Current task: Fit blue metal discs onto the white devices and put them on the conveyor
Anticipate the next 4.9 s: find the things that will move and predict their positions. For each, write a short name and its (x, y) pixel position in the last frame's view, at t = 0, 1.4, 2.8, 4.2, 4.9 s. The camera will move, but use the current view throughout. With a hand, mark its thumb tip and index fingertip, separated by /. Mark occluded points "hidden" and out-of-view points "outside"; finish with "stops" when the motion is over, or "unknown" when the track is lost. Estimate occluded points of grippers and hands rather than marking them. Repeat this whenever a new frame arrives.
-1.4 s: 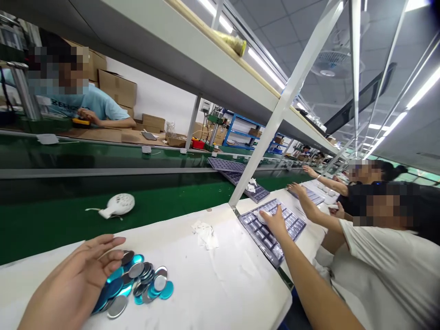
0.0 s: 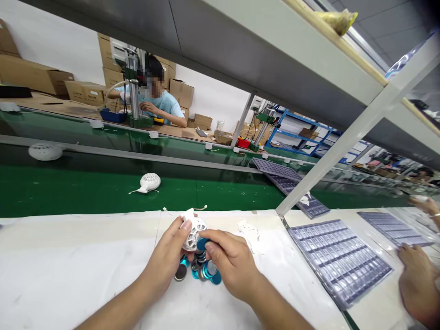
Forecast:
white round device: (193, 233) (205, 249) (170, 182) stops
white round device: hidden hidden (331, 234) (192, 238) (196, 241)
blue metal disc: (203, 244) (206, 257) hidden hidden hidden
blue metal disc: hidden hidden hidden (224, 264) (202, 249)
left hand: (194, 221)/(199, 220) (208, 251)/(206, 232) (208, 246)/(206, 224) (187, 220)/(202, 222) (194, 228)/(202, 222)
right hand: (209, 246)/(197, 238) (212, 259)/(199, 232) (271, 213)/(266, 209) (226, 264)/(224, 276) (209, 251)/(200, 245)

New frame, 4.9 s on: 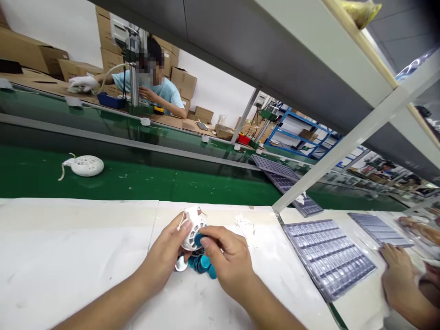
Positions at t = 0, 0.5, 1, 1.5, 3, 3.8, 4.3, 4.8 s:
white round device: (194, 231) (200, 233) (207, 246) (202, 245) (148, 145) stops
white round device: hidden hidden hidden hidden hidden hidden (336, 228) (286, 227)
blue metal disc: (199, 239) (205, 238) (205, 251) (201, 249) hidden hidden hidden hidden
pile of blue metal discs: (198, 263) (198, 263) hidden hidden (189, 260) (204, 255) (210, 253) (210, 253)
left hand: (192, 219)/(201, 213) (209, 241)/(204, 213) (208, 249)/(207, 223) (206, 240)/(199, 220) (200, 224)/(201, 215) (202, 284)/(207, 224) (200, 257)/(207, 234) (210, 254)/(216, 231)
right hand: (206, 241)/(198, 235) (205, 238)/(214, 222) (211, 249)/(202, 230) (194, 265)/(196, 229) (166, 279)/(177, 225) (209, 263)/(205, 225) (268, 232)/(272, 214) unknown

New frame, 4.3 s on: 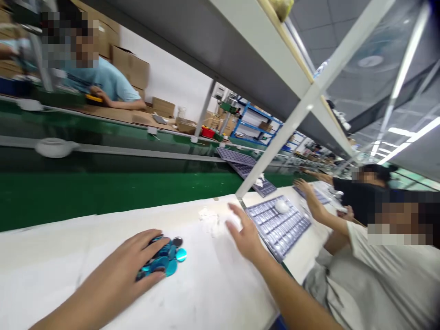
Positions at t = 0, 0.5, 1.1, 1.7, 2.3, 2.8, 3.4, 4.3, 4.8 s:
white round device: (282, 206) (242, 215) (129, 241) (125, 235) (143, 244) (137, 251) (138, 269) (127, 232) (66, 153)
blue metal disc: hidden hidden hidden (176, 226) (153, 258) (158, 252) (157, 271) (134, 231) (112, 169)
left hand: (160, 269)/(168, 241) (170, 263)/(177, 236) (131, 226)/(151, 226) (125, 222)/(144, 220) (142, 233)/(156, 225) (153, 239)/(159, 226) (168, 268)/(162, 235) (138, 227)/(137, 218) (124, 218)/(127, 217)

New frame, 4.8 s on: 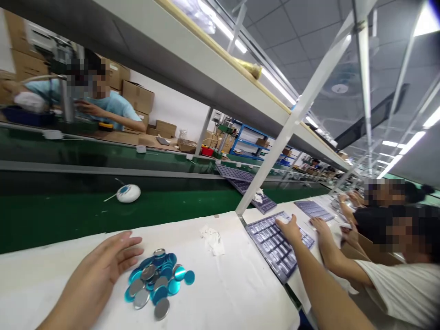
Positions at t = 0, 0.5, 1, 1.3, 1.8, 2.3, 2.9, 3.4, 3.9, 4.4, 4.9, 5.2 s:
white round device: (283, 219) (157, 250) (130, 247) (140, 252) (147, 257) (144, 265) (147, 279) (145, 255) outside stops
blue metal disc: hidden hidden (172, 259) (174, 255) (163, 267) (162, 274) (160, 294) (146, 251) hidden hidden hidden hidden
left hand: (131, 236)/(134, 235) (146, 245)/(163, 239) (128, 237)/(144, 240) (140, 240)/(151, 236) (157, 250)/(160, 257) (167, 270)/(165, 248) (159, 269)/(156, 255) (138, 241)/(159, 252) (124, 238)/(136, 236) (151, 252)/(153, 243) (172, 324)/(171, 250) outside/(165, 249)
right hand: (282, 218)/(288, 217) (152, 273)/(179, 216) (175, 264)/(179, 263) (177, 254)/(177, 255) (168, 266)/(160, 264) (167, 267)/(161, 251) (164, 302)/(154, 258) (181, 241)/(164, 247) (179, 242)/(175, 245) (182, 248)/(172, 249) outside/(162, 246) (158, 317)/(156, 244)

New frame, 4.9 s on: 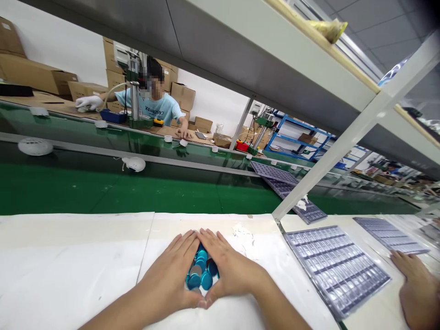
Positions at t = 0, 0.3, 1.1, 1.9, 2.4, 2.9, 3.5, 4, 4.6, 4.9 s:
white round device: hidden hidden hidden (341, 235) (196, 244) (191, 243) (197, 250) (199, 252) (205, 267) (204, 268)
blue metal disc: hidden hidden hidden hidden hidden (221, 257) (219, 256) (206, 260) (205, 274) (203, 278)
pile of blue metal discs: (200, 270) (199, 267) (206, 284) stops
left hand: (204, 307)/(206, 237) (197, 316)/(201, 235) (197, 275)/(205, 252) (210, 291)/(222, 269) (189, 233)/(206, 236) (182, 226)/(199, 229) (196, 236)/(202, 244) (200, 242)/(201, 250) (207, 265)/(214, 262) (207, 264)/(214, 252)
right hand: (203, 315)/(199, 232) (193, 296)/(194, 228) (214, 247)/(207, 227) (339, 231)/(347, 233) (196, 259)/(219, 207) (222, 262)/(225, 257) (220, 259)/(222, 249) (211, 259)/(206, 256) (211, 272)/(198, 246) (207, 283)/(203, 245)

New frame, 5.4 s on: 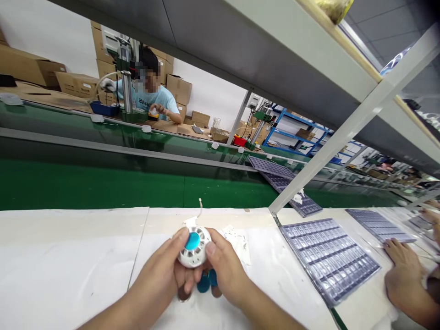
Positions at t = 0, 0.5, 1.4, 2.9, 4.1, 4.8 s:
white round device: (194, 246) (180, 205) stops
white round device: hidden hidden hidden (337, 226) (183, 239) (192, 245)
blue metal disc: hidden hidden hidden hidden (213, 229) (199, 253)
pile of blue metal discs: (204, 282) (204, 282) (203, 270) (192, 276) stops
left hand: (187, 230)/(199, 250) (166, 212)/(177, 213) (197, 309)/(204, 240) (206, 296)/(211, 259) (177, 222)/(186, 238) (187, 228)/(194, 245)
right hand: (205, 246)/(191, 239) (207, 239)/(204, 234) (223, 292)/(217, 254) (324, 219)/(338, 219) (216, 233)/(210, 237) (202, 256)/(198, 251)

